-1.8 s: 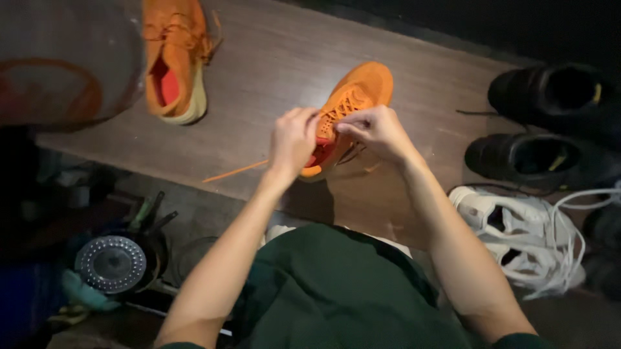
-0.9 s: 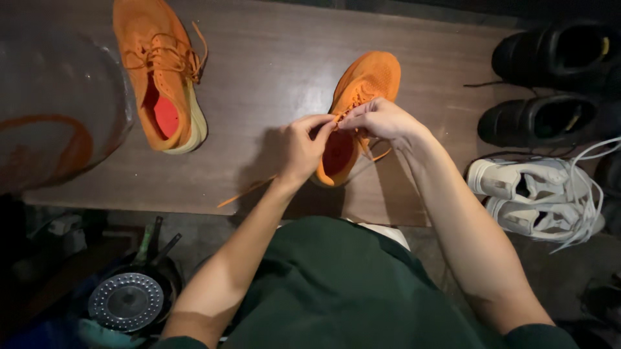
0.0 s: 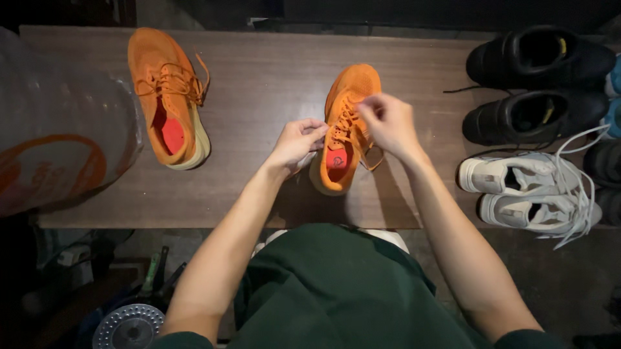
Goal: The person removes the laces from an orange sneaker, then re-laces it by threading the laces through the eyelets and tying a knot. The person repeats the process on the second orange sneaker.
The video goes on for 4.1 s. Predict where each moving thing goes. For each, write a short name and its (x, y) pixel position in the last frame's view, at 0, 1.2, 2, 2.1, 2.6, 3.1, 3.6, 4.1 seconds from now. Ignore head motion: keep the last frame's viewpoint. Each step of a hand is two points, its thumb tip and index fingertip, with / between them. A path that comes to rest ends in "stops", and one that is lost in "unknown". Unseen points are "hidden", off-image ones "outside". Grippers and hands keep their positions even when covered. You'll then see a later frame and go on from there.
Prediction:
orange sneaker: (347, 128) (375, 138) (393, 118) (393, 118) (385, 119) stops
orange shoelace: (346, 121) (319, 144) (322, 148) (318, 154) (319, 150) (300, 153) (313, 163) (377, 153)
left hand: (325, 129)/(328, 129) (215, 147)/(220, 147) (222, 200)/(225, 198) (237, 205)/(237, 202) (226, 234)/(225, 234) (228, 251)/(227, 249) (226, 202)/(230, 191) (352, 136)/(357, 134)
right hand: (359, 107)/(363, 105) (399, 98)/(393, 84) (415, 85)/(411, 75) (414, 83)/(408, 72) (361, 84)/(354, 80) (220, 204)/(221, 201) (237, 193)/(240, 189) (407, 139)/(420, 126)

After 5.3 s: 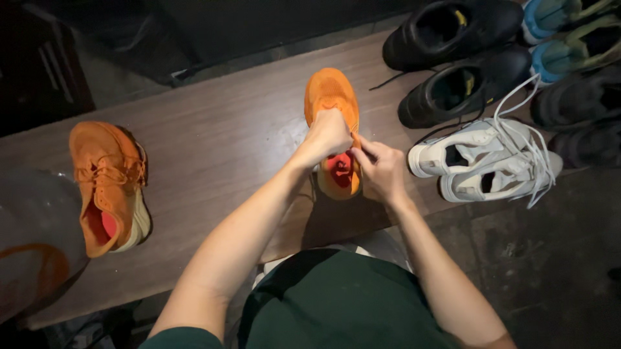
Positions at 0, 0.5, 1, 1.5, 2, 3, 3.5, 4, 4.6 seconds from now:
orange sneaker: (335, 131) (336, 132) (333, 135) (334, 134) (336, 137) (289, 141) (300, 144) (287, 147) (287, 147)
orange shoelace: (338, 136) (340, 126) (338, 125) (341, 126) (346, 134) (329, 144) (353, 143) (286, 144) (287, 149)
left hand: (345, 138)/(340, 137) (345, 144)/(346, 144) (348, 148)/(347, 147) (350, 142)/(348, 141) (351, 140)/(344, 133) (281, 175)/(278, 185) (296, 172)/(288, 188) (272, 151)/(267, 157) (266, 163)/(262, 168)
right hand: (354, 151)/(357, 135) (352, 156)/(353, 136) (358, 153)/(360, 141) (363, 145)/(362, 139) (363, 146)/(358, 145) (441, 138)/(441, 139) (500, 132)/(501, 122) (309, 138)/(304, 132) (318, 144)/(327, 146)

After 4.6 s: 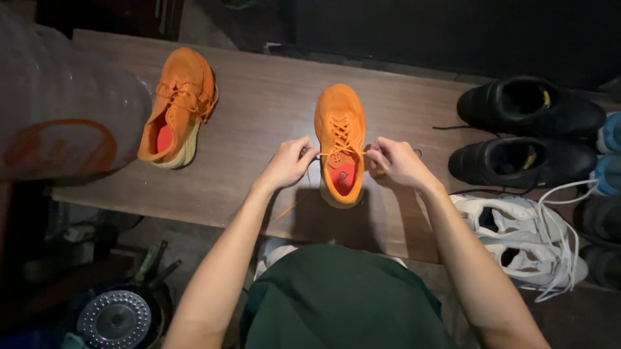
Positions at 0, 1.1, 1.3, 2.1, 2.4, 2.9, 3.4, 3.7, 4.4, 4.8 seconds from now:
orange sneaker: (341, 144) (358, 137) (357, 134) (394, 135) (399, 143) (407, 152) (404, 149) (410, 144) (420, 131) (419, 125)
orange shoelace: (341, 145) (361, 131) (361, 131) (386, 132) (394, 138) (377, 150) (359, 146) (370, 148) (369, 134) (357, 126)
left hand: (316, 150)/(309, 153) (322, 160)/(302, 153) (331, 164)/(300, 142) (308, 158)/(313, 142) (326, 163)/(320, 120) (311, 150)/(310, 155) (303, 138)/(304, 144) (306, 149)/(305, 149) (290, 144)/(290, 143) (168, 139)/(150, 122)
right hand: (370, 152)/(376, 158) (397, 116)/(420, 101) (391, 108)/(403, 97) (448, 124)/(461, 119) (452, 141)/(453, 141) (455, 157)/(454, 156) (451, 150)/(444, 165) (450, 153)/(437, 163) (422, 134)/(403, 130) (376, 174)/(375, 177)

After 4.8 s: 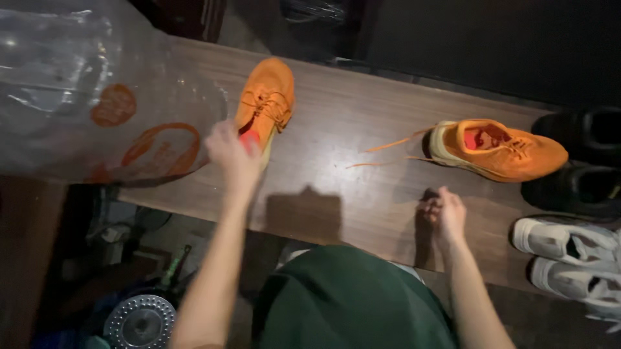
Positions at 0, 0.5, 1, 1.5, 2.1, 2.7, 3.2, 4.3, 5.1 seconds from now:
orange sneaker: (264, 109) (263, 130) (431, 220) (461, 220) (461, 223) (461, 223) (478, 223) (494, 226) (494, 226)
orange shoelace: (267, 106) (267, 106) (267, 106) (267, 106) (434, 193) (442, 177) (470, 170) (505, 231) (498, 235)
left hand: (251, 142)/(235, 125) (249, 158)/(245, 151) (412, 239)/(403, 237) (445, 237)/(441, 221) (459, 186)/(461, 183) (377, 136)/(384, 153) (426, 142)/(440, 139) (522, 190)/(528, 203) (536, 300)/(532, 298)
right hand: (444, 189)/(439, 193) (374, 200)/(374, 202) (462, 238)/(452, 232) (484, 234)/(480, 226) (499, 212)/(495, 208) (600, 218)/(591, 225) outside (610, 222)/(598, 220) (542, 175)/(530, 176)

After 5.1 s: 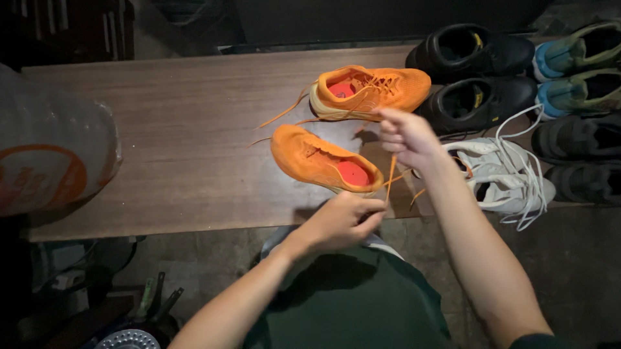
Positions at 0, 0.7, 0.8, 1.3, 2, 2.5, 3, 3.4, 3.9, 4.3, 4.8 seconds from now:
orange sneaker: (325, 161) (325, 161) (325, 161) (325, 161) (319, 168) (299, 178) (303, 181) (315, 160) stops
orange shoelace: (391, 178) (397, 167) (398, 164) (400, 160) (383, 192) (353, 172) (380, 192) (358, 186) (340, 173) (339, 173) (338, 166)
left hand: (380, 217)/(380, 217) (378, 146)/(384, 142) (375, 142)/(379, 135) (377, 144)/(379, 138) (324, 181)/(298, 151) (320, 178)/(321, 164) (317, 194)/(318, 188) (334, 166)/(332, 160) (334, 169)/(334, 164) (332, 169)/(335, 160) (332, 163)/(336, 159)
right hand: (388, 110)/(379, 114) (406, 177)/(399, 183) (410, 177)/(403, 183) (424, 154)/(413, 143) (408, 133)/(402, 133) (357, 167)/(357, 173) (405, 164)/(400, 167) (360, 176)/(356, 181) (346, 170)/(344, 178) (345, 170)/(344, 178) (341, 167)/(339, 167)

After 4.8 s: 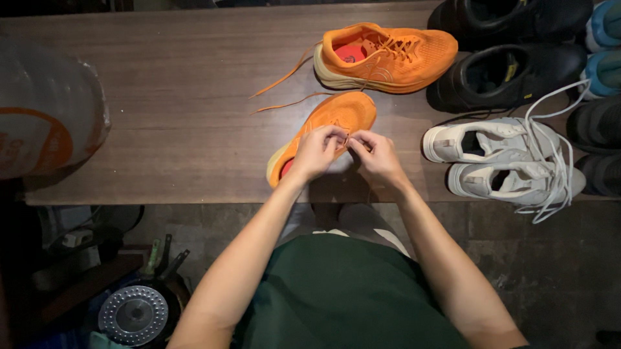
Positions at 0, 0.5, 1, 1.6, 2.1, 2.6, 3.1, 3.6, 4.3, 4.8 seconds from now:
orange sneaker: (321, 139) (321, 138) (323, 137) (325, 150) (335, 155) (328, 161) (335, 153) (338, 156) (342, 154) (345, 152)
orange shoelace: (346, 141) (346, 140) (347, 139) (334, 137) (318, 115) (334, 110) (353, 149) (343, 140) (346, 137) (353, 131)
left hand: (340, 137)/(344, 132) (343, 137)/(344, 133) (343, 136)/(343, 137) (323, 124)/(327, 127) (279, 84)/(280, 89) (314, 105)/(318, 94) (343, 142)/(340, 132) (338, 130)/(341, 126) (342, 132)/(345, 128) (351, 125)/(351, 122)
right hand: (350, 141)/(348, 142) (352, 142)/(351, 141) (356, 138)/(354, 144) (362, 117)/(363, 103) (374, 113)/(383, 90) (342, 104)/(334, 108) (360, 143)/(356, 146) (348, 137)/(343, 141) (349, 135)/(342, 141) (354, 131)/(351, 136)

